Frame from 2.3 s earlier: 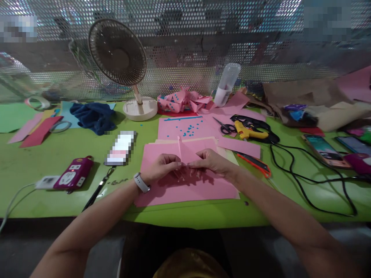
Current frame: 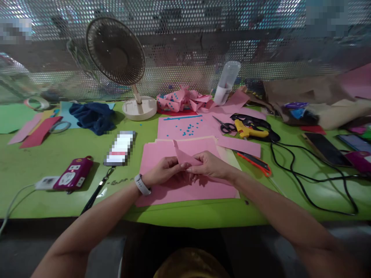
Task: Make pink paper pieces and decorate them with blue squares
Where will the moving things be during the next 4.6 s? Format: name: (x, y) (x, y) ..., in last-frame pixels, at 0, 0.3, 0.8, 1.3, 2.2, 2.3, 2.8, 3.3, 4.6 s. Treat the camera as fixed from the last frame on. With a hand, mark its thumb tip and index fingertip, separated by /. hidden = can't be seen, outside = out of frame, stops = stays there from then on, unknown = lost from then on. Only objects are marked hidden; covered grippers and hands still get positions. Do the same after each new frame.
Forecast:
folded pink paper piece: (185, 158) (184, 157) (182, 154) (181, 157) (185, 156) (185, 151) (185, 149) (182, 150) (163, 140)
black-handled scissors: (224, 126) (224, 126) (224, 126) (224, 126) (224, 126) (224, 126) (224, 126) (224, 126) (197, 158)
left hand: (189, 165)/(189, 172) (188, 165)/(188, 171) (187, 161)/(184, 169) (184, 165)/(183, 166) (180, 158)/(183, 153) (183, 162)/(183, 158) (172, 144)/(172, 140) (174, 145)/(174, 150) (157, 135)/(157, 142)
right hand: (183, 172)/(188, 173) (184, 171)/(188, 173) (191, 168)/(196, 169) (198, 146)/(198, 157) (191, 155)/(198, 160) (191, 153)/(200, 158) (189, 151)/(195, 152) (215, 123)/(216, 127) (193, 165)/(199, 167)

